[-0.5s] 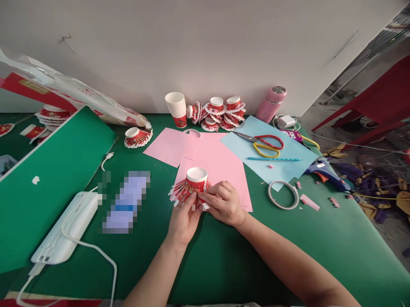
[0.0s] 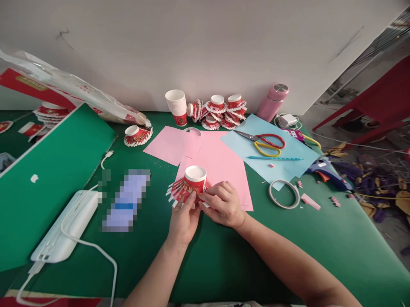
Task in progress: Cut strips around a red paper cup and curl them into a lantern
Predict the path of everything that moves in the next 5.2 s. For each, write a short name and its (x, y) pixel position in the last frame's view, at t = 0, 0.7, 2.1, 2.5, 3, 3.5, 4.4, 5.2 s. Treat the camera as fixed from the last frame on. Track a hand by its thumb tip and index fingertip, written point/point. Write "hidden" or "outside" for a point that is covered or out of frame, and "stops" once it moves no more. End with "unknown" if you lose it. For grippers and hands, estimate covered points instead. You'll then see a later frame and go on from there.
right hand: (202, 200)/(199, 196) (203, 192)/(203, 196) (202, 204)/(201, 202) (203, 197)/(202, 198) (203, 191)/(204, 193) (200, 200)/(199, 200) (201, 196)/(199, 198) (202, 190)/(206, 191)

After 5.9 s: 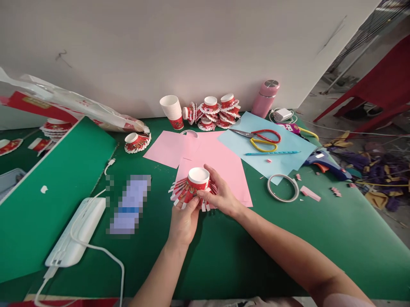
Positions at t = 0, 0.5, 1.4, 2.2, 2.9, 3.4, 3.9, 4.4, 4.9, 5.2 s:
left hand: (198, 193)/(195, 182) (191, 211)/(194, 208) (135, 222)/(125, 213) (137, 222)/(124, 211) (138, 221)/(126, 209) (140, 217)/(131, 205) (142, 211)/(134, 199) (145, 206)/(136, 194) (145, 206)/(135, 194) unknown
right hand: (196, 193)/(202, 165) (202, 184)/(209, 161) (200, 192)/(208, 164) stops

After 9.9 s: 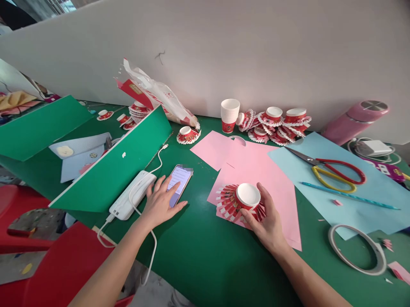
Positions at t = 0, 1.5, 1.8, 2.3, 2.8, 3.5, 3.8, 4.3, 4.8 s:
red paper cup with cut strips: (245, 200) (255, 193) (259, 193) (247, 187) (246, 190) (253, 199) (256, 198) (254, 202) (252, 204)
left hand: (184, 200)/(180, 184) (235, 225)/(232, 208) (260, 204)/(261, 190) (250, 189)/(249, 182) unknown
right hand: (243, 208)/(258, 183) (259, 197)/(264, 178) (262, 195)/(264, 176) (264, 196)/(269, 178) (255, 204)/(254, 203) (265, 206)/(265, 208) (264, 211)/(265, 213) (267, 216)/(267, 218) (262, 221)/(258, 220)

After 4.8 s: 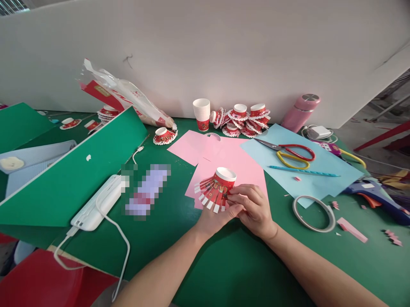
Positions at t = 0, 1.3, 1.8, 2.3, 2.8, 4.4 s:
red paper cup with cut strips: (222, 185) (234, 190) (235, 190) (234, 190) (238, 188) (219, 185)
left hand: (243, 203)/(241, 193) (244, 215)/(249, 196) (239, 222)/(244, 202) (241, 210)/(244, 198) (240, 212)/(246, 196) (227, 185)/(226, 177)
right hand: (233, 201)/(228, 199) (242, 198)/(247, 173) (239, 192)/(241, 173) (237, 192)/(237, 174) (240, 188)/(240, 173) (248, 195)/(248, 171)

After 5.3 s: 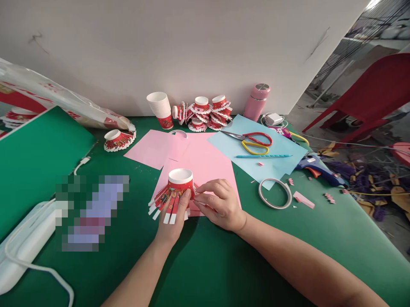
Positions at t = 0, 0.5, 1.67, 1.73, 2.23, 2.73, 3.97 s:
red paper cup with cut strips: (179, 188) (181, 185) (182, 185) (183, 185) (182, 186) (184, 183) (189, 183)
left hand: (190, 192)/(191, 188) (190, 190)/(192, 183) (196, 197)/(194, 182) (194, 198)/(195, 185) (182, 205)/(196, 194) (193, 190)/(192, 178) (198, 194)/(196, 180)
right hand: (198, 200)/(194, 200) (199, 198)/(196, 200) (199, 196)/(197, 198) (199, 196)/(198, 198) (197, 196)/(197, 196) (197, 191)/(202, 196) (203, 186)/(206, 193)

